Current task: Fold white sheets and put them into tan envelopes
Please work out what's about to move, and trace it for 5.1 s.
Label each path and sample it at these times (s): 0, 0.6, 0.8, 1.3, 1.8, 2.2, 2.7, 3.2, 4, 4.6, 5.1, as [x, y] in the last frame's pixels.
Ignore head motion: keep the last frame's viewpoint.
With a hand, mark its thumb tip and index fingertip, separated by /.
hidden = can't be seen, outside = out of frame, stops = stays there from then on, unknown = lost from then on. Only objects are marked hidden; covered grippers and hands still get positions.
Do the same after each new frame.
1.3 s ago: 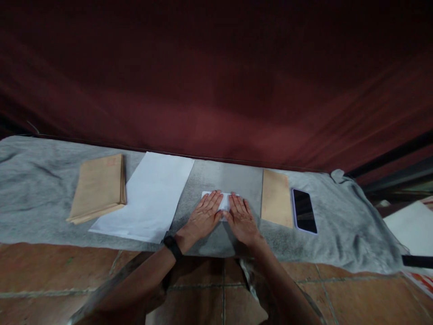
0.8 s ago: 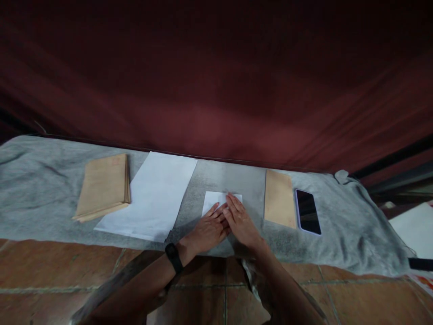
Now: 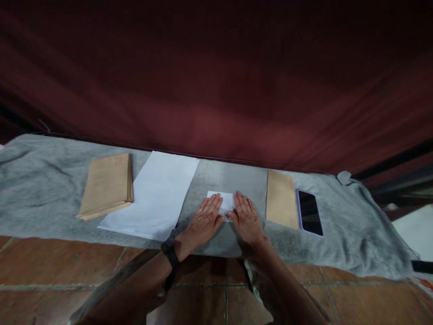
left hand: [223, 219]/[222, 201] [216, 209]/[212, 193] [222, 215]/[227, 198] [222, 212]/[221, 195] [215, 222]/[219, 205] [213, 213]/[221, 209] [211, 198]/[211, 188] [212, 204]/[217, 193] [218, 213]/[215, 196] [225, 216]/[226, 200] [242, 233]/[246, 211]
right hand: [230, 214]/[235, 197] [238, 214]/[242, 198] [228, 216]/[231, 198] [232, 213]/[237, 197] [245, 211]/[241, 198] [248, 217]/[238, 202] [237, 206]/[237, 204] [241, 206]/[242, 196] [228, 216]/[235, 199] [240, 210]/[238, 201] [243, 205]/[238, 199]

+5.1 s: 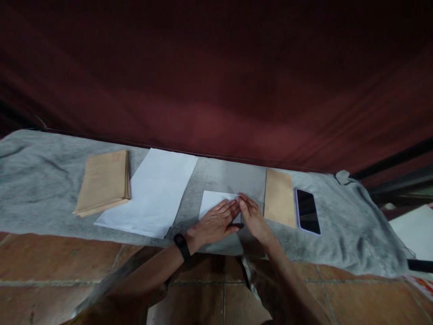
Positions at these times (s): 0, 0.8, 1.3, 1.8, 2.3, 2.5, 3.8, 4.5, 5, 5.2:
left hand: [239, 230]/[244, 209] [228, 237]/[234, 228] [219, 218]/[217, 199] [217, 213]/[209, 194] [215, 213]/[205, 193] [213, 212]/[204, 192] [217, 211]/[212, 193] [217, 210]/[212, 190] [211, 205]/[218, 196] [223, 218]/[227, 206]
right hand: [241, 203]/[236, 197] [226, 215]/[220, 204] [222, 215]/[222, 198] [225, 215]/[233, 196] [230, 217]/[239, 198] [233, 217]/[239, 199] [231, 210]/[235, 194] [238, 199]/[235, 197] [237, 207]/[233, 208] [239, 215]/[233, 216]

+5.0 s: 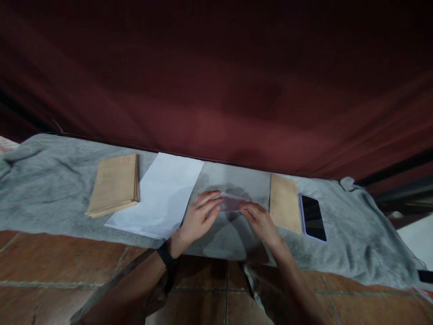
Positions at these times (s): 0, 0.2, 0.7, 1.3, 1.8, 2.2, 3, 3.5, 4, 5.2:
left hand: [218, 208]/[225, 200] [229, 222]/[233, 209] [235, 226]/[236, 209] [225, 218]/[230, 201] [227, 217]/[223, 199] [227, 217]/[225, 199] [223, 217]/[226, 201] [224, 213]/[219, 196] [224, 214]/[218, 196] [227, 214]/[225, 198]
right hand: [243, 211]/[239, 212] [244, 219]/[238, 220] [242, 219]/[234, 212] [229, 217]/[232, 201] [233, 217]/[239, 201] [240, 213]/[247, 198] [226, 220]/[231, 202] [234, 218]/[242, 202] [239, 215]/[247, 201] [235, 217]/[242, 202]

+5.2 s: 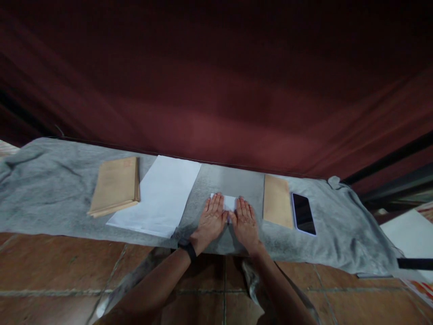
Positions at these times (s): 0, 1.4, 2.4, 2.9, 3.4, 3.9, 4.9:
left hand: [224, 212]/[222, 197] [225, 213]/[225, 198] [227, 212]/[227, 199] [221, 210]/[216, 195] [227, 224]/[227, 207] [218, 218]/[218, 204] [165, 188]/[160, 179]
right hand: [232, 214]/[238, 201] [232, 214]/[233, 201] [233, 215]/[234, 202] [244, 211]/[246, 199] [232, 218]/[233, 203] [238, 209]/[237, 198] [243, 207]/[242, 209]

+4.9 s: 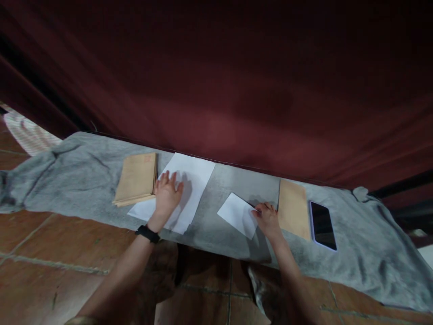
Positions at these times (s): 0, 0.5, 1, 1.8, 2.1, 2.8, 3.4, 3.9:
tan envelope: [137, 177] [135, 174] [163, 176] [216, 180] [218, 189] [228, 192] [220, 207] [219, 207]
left hand: [181, 184]/[176, 175] [147, 188]/[125, 186] unknown
right hand: [255, 211]/[254, 213] [254, 209]/[252, 211] [255, 210]/[251, 211] [238, 205]/[236, 202] [241, 207]/[238, 204] [249, 204]/[246, 200] [243, 209]/[239, 207] [248, 207]/[241, 209]

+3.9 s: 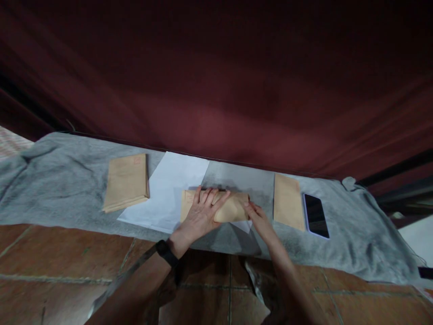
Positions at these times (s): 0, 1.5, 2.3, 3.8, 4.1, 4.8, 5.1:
folded white sheet: [241, 226] [236, 215] hidden [251, 194] [249, 194] [247, 201] [251, 198]
tan envelope: [216, 206] [190, 197] [195, 199] [200, 199] [199, 198] [207, 202] [210, 202]
left hand: [220, 220]/[228, 193] [193, 211]/[197, 180] [199, 214]/[203, 184] [205, 214]/[206, 182] [204, 214]/[206, 182] [210, 218]/[215, 185] [212, 218]/[218, 185]
right hand: [245, 204]/[238, 206] [243, 212]/[246, 213] unknown

